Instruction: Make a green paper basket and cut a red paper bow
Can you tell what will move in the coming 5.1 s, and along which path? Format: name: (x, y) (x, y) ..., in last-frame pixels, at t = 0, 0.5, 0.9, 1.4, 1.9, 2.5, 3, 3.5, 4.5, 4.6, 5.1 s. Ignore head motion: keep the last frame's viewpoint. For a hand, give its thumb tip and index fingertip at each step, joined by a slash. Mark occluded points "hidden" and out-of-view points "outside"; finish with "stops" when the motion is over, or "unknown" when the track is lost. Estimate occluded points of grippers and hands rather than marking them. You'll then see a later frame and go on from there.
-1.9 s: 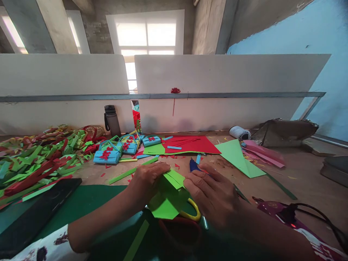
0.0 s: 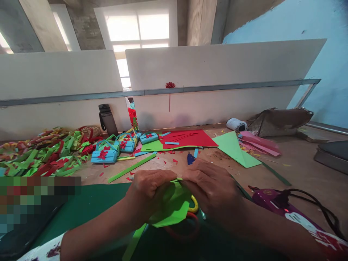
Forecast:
left hand: (173, 178)/(180, 184) (171, 178)/(180, 185) (170, 180)/(181, 186) (171, 181)/(179, 190) (171, 183)/(179, 192) (173, 182)/(177, 193) (167, 183)/(177, 187) (171, 180)/(176, 187) (163, 181)/(173, 178) (164, 182)/(174, 178) (167, 183)/(178, 178)
right hand: (187, 178)/(182, 184) (189, 180)/(181, 186) (190, 181)/(182, 186) (188, 180)/(183, 187) (189, 185)/(180, 187) (187, 181)/(181, 187) (185, 183)/(179, 189) (186, 182)/(183, 192) (187, 177)/(183, 184) (186, 179)/(183, 186) (187, 179)/(181, 184)

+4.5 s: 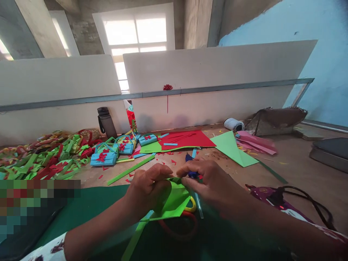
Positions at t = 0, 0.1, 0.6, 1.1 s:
left hand: (161, 181)/(170, 178) (161, 183)/(171, 178) (165, 184)/(175, 178) (166, 187)/(168, 182)

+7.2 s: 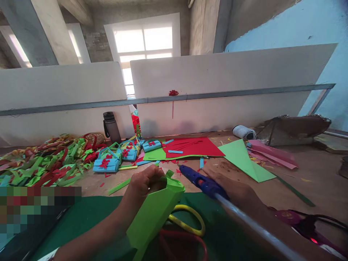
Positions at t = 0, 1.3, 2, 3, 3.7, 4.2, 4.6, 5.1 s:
green folded paper basket: (157, 210) (178, 230) (177, 233) (177, 235) (179, 186) (172, 186) (167, 179) (167, 181)
blue hot glue gun: (206, 184) (205, 202) hidden (191, 180) stops
left hand: (168, 182)/(164, 183) (165, 200)/(175, 202) (172, 205)/(175, 207) (174, 202)/(182, 199) (168, 173)/(167, 183) (167, 176)/(173, 174) (167, 176)/(172, 173) (174, 183)/(175, 178)
right hand: (211, 190)/(200, 170) (189, 202)/(180, 210) (187, 197)/(184, 205) (193, 198)/(186, 204) (202, 199)/(194, 193) (194, 242)/(181, 227) (192, 196)/(186, 203) (186, 197)/(182, 203)

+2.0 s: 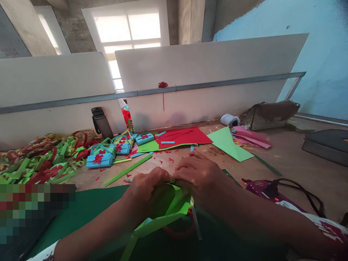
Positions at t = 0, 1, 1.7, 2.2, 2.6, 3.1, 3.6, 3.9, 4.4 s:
green folded paper basket: (169, 205) (169, 207) (169, 167) (163, 168) (158, 163) (159, 165) (158, 165) (159, 166) (153, 157)
left hand: (164, 185)/(167, 187) (165, 182)/(172, 178) (159, 157)/(158, 166) (158, 160)/(164, 158) (158, 160)/(163, 158) (165, 166)/(166, 162) (164, 168)/(166, 162) (168, 170)/(167, 163) (158, 160)/(154, 145)
right hand: (176, 175)/(174, 183) (182, 176)/(176, 182) (189, 175)/(182, 172) (182, 208)/(172, 200) (180, 174)/(176, 180) (176, 176)/(172, 182) (175, 178)/(173, 183) (174, 177)/(174, 182) (171, 178)/(177, 181)

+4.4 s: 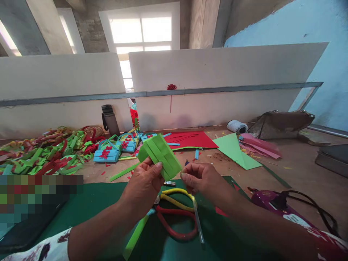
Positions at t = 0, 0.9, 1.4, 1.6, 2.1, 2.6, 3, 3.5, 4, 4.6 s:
green folded paper basket: (160, 157) (164, 160) (175, 170) (176, 173) (175, 183) (180, 180) (180, 172) (178, 162) (177, 168) (178, 173)
left hand: (165, 160)/(162, 145) (173, 166)/(175, 163) (166, 167)/(171, 155) (166, 168)/(172, 153) (164, 160)/(170, 161) (169, 181)/(165, 182) (166, 180)/(160, 185) (166, 175)/(169, 181) (172, 183)/(181, 190) (175, 187)/(181, 192)
right hand: (177, 178)/(183, 182) (178, 170)/(186, 184) (197, 152)/(193, 157) (194, 154)/(189, 160) (186, 177)/(194, 183) (190, 173)/(195, 183) (191, 168)/(196, 178) (193, 173)/(190, 163) (187, 179)/(185, 180) (188, 183)/(193, 189)

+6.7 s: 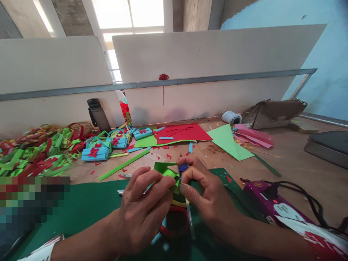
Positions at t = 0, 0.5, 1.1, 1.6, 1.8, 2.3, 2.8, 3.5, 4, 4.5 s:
green folded paper basket: (169, 177) (169, 173) (171, 170) (174, 168) (175, 169) (165, 160) (166, 157) (166, 166) (147, 163) (152, 172)
left hand: (163, 199)/(171, 197) (163, 195)/(168, 194) (167, 189)/(172, 185) (167, 180)/(172, 188) (162, 176)/(167, 184) (144, 160)/(144, 169) (146, 161)/(148, 168) (145, 177)/(146, 181) (131, 174)/(131, 177) (130, 176)/(131, 181)
right hand: (181, 182)/(186, 192) (176, 183)/(178, 189) (179, 178)/(183, 187) (178, 178)/(177, 184) (181, 176)/(179, 180) (195, 155)/(194, 164) (188, 161)/(186, 161) (186, 177)/(184, 183) (166, 229)/(173, 228) (176, 170)/(178, 181)

